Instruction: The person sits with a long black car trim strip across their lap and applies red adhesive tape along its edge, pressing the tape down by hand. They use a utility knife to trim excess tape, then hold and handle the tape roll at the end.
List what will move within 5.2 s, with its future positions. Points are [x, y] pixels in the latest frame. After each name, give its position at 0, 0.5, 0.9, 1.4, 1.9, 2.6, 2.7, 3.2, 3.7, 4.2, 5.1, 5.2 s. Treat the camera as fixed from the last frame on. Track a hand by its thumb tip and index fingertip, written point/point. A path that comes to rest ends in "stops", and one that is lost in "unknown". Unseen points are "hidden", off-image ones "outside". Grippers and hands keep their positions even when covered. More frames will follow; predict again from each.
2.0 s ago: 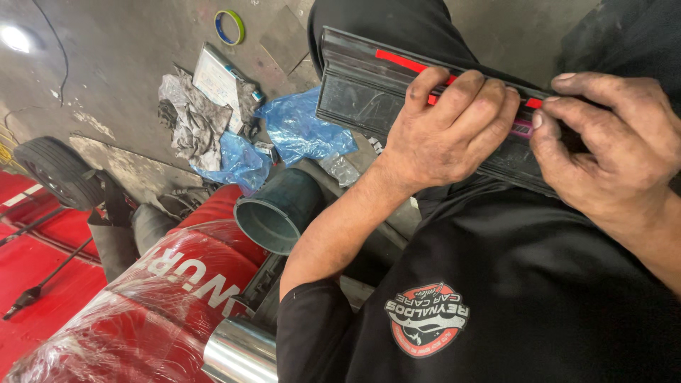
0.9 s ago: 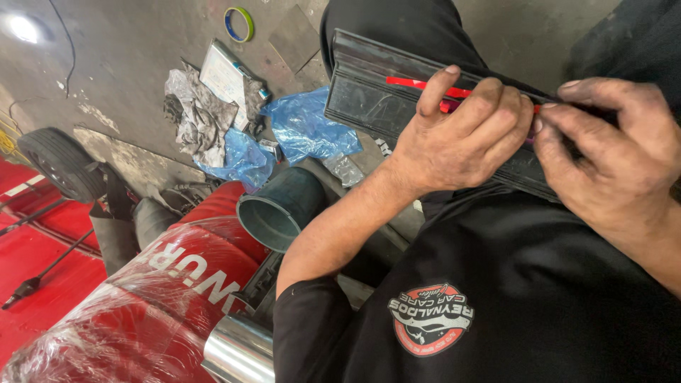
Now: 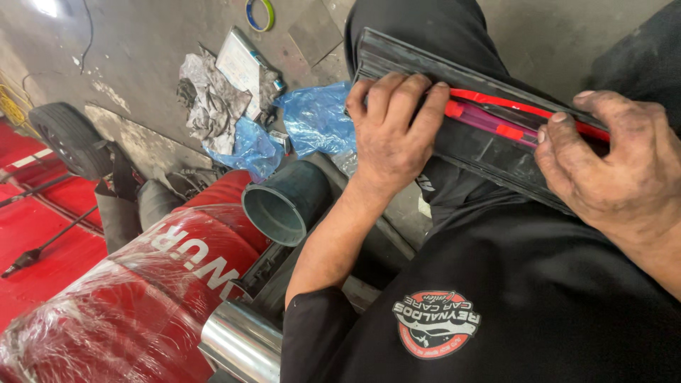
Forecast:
red adhesive tape strip: [521, 107] [531, 106] [531, 104] [529, 103] [530, 102] [527, 104] [523, 102] [510, 99] [508, 97] [516, 98] [503, 95] [490, 90]
left hand: [437, 108]/[444, 82] [438, 98]/[450, 80] [442, 101]/[454, 74] [446, 102]/[450, 73] [448, 99]/[456, 66] [448, 102]/[452, 64] [445, 104]/[450, 66] [427, 67]/outside [413, 72]/[404, 56] [423, 64]/[416, 60] [435, 65]/[387, 53] [441, 80]/[380, 59]
right hand: [545, 133]/[559, 116] [547, 130]/[563, 116] [539, 124]/[563, 122] [539, 121]/[564, 128] [542, 124]/[564, 126] [541, 126]/[563, 127] [539, 123]/[561, 126] [538, 125]/[559, 130] [537, 122]/[560, 123] [539, 121]/[561, 119] [525, 106]/[565, 80] [510, 101]/[531, 94]

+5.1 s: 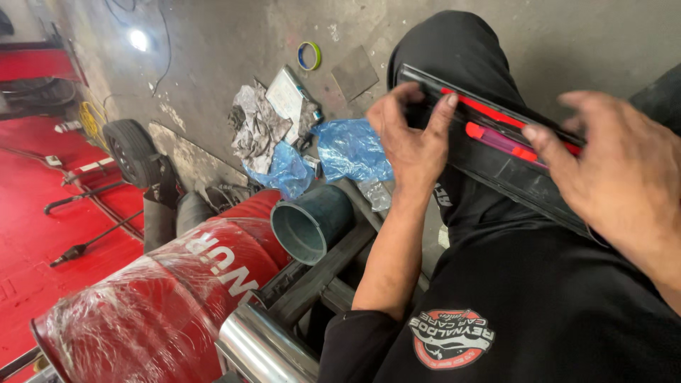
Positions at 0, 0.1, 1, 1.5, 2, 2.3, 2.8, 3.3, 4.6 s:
long black car trim strip: [521, 179] [520, 178] [533, 181] [537, 188] [549, 206] [547, 199] [545, 189] [546, 190] [552, 195]
red adhesive tape strip: [516, 123] [504, 118] [530, 118] [532, 125] [550, 153] [514, 128] [549, 136] [554, 143] [558, 155]
left hand: [456, 96]/[416, 86] [461, 108]/[410, 89] [505, 148]/[518, 109] [465, 126]/[481, 94] [505, 159]/[514, 126] [520, 171]/[542, 136] [432, 113]/[456, 85] [459, 136]/[469, 98] [493, 171]/[502, 134]
right hand: [535, 134]/[571, 113] [522, 129]/[543, 126] [545, 122]/[552, 112] [549, 133]/[543, 113] [567, 160]/[565, 144] [558, 144]/[557, 130] [570, 143]/[564, 129] [576, 152]/[571, 138] [606, 183]/[581, 149]

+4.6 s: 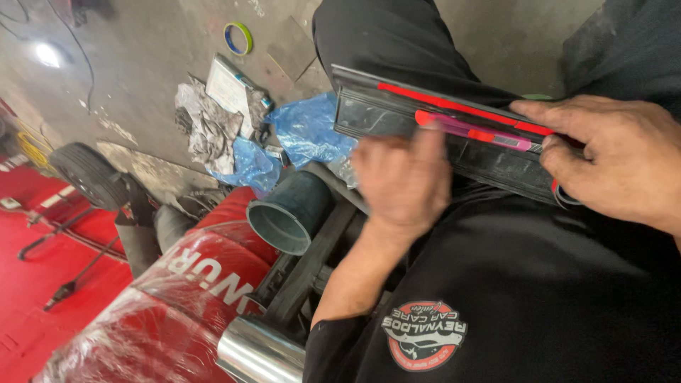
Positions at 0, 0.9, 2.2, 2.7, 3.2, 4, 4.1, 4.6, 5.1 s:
long black car trim strip: [500, 163] [481, 161] [490, 125] [478, 136] [478, 134] [496, 141] [491, 138] [484, 149] [490, 143]
red adhesive tape strip: [500, 119] [488, 113] [474, 82] [405, 69] [401, 64] [485, 91] [460, 87] [400, 74] [443, 87]
pink and red utility knife: [475, 132] [456, 132] [385, 141] [358, 135] [361, 131] [420, 146] [404, 140] [392, 133] [392, 133]
left hand: [435, 155]/[432, 121] [437, 126]/[442, 101] [387, 150]/[379, 142] [377, 154]/[371, 113] [383, 146]/[379, 107] [428, 160]/[446, 134] [415, 144]/[424, 121] [391, 73]/[381, 72] [279, 136]/[245, 131]
right hand: [550, 142]/[522, 109] [497, 131]/[510, 101] [438, 60]/[437, 55] [412, 79]/[423, 61] [411, 71]/[422, 61] [426, 62]/[424, 50] [422, 65]/[422, 53] [410, 77]/[411, 64] [396, 69]/[411, 55]

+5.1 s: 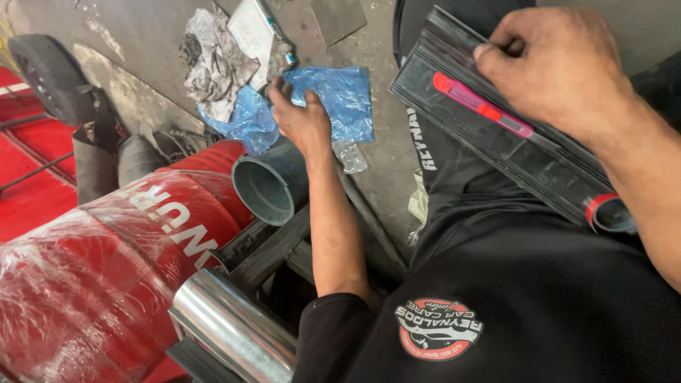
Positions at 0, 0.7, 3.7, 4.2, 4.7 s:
long black car trim strip: [548, 162] [556, 168] hidden hidden [551, 103]
red adhesive tape strip: [523, 92] [577, 129] hidden hidden [438, 70]
left hand: [309, 93]/[275, 74] [413, 111]/[402, 87] [263, 280]/[253, 283] outside outside
right hand: [481, 55]/[498, 47] [650, 218]/[675, 204] unknown

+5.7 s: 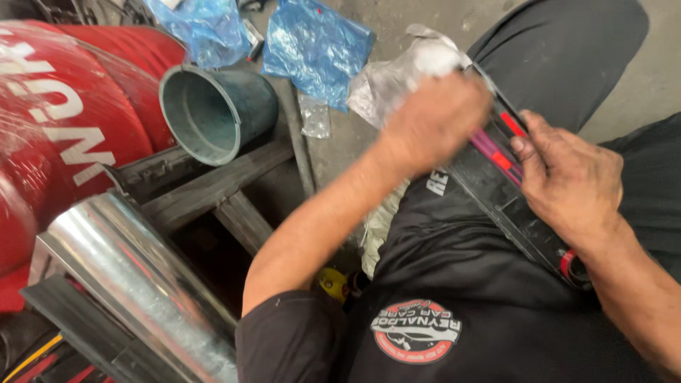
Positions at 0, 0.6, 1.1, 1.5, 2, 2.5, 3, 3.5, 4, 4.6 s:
long black car trim strip: [519, 213] [523, 224] [473, 133] [473, 133] [473, 133] [530, 245] [535, 227] stops
red adhesive tape strip: [513, 126] [503, 145] [478, 208] [478, 208] [478, 208] [551, 237] [543, 206] stops
red tape roll: [575, 266] [575, 266] [575, 266] [575, 266] [575, 266] [555, 275] [573, 293] [512, 277] [539, 251] [547, 252]
stained white rag: [404, 80] [380, 73] [357, 86] [357, 94] [320, 88] stops
left hand: [473, 125]/[484, 93] [344, 53]/[345, 30] [310, 84]/[297, 65] [365, 128]/[333, 94] [315, 95]/[273, 66] [414, 147]/[400, 116] [488, 252]/[503, 226] [492, 278]/[504, 259] [506, 256]/[505, 239] [507, 249]/[505, 231]
right hand: [517, 137]/[524, 115] [521, 159]/[529, 135] [339, 110]/[330, 78] [344, 91]/[313, 111] [564, 293]/[578, 272] [547, 299]/[553, 284] [556, 306]/[556, 294] [506, 273]/[499, 256] [530, 247]/[535, 231] [531, 246]/[538, 232]

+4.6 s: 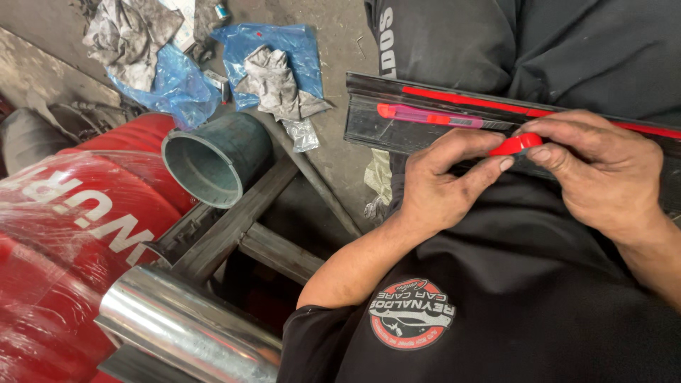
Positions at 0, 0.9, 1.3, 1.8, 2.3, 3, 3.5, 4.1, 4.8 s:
pink and red utility knife: [431, 117] [444, 124] [430, 139] [468, 143] [472, 142] [440, 175] [438, 177] [443, 175] [446, 168]
red tape roll: [516, 145] [526, 138] [531, 118] [517, 122] [515, 123] [510, 124] [505, 128] [506, 130] [508, 124]
left hand: [506, 162]/[497, 144] [449, 139]/[450, 108] [439, 160]/[435, 134] [505, 152]/[497, 130] [518, 140]/[504, 124] [468, 188]/[491, 140] [467, 188]/[489, 139] [473, 189]/[492, 143] [475, 181]/[492, 138]
right hand: [530, 148]/[532, 129] [551, 141]/[537, 106] [528, 150]/[555, 102] [527, 146]/[543, 106] [536, 138]/[540, 106] [532, 142]/[537, 100] [518, 149]/[529, 106] [520, 148]/[529, 105] [526, 139]/[537, 102]

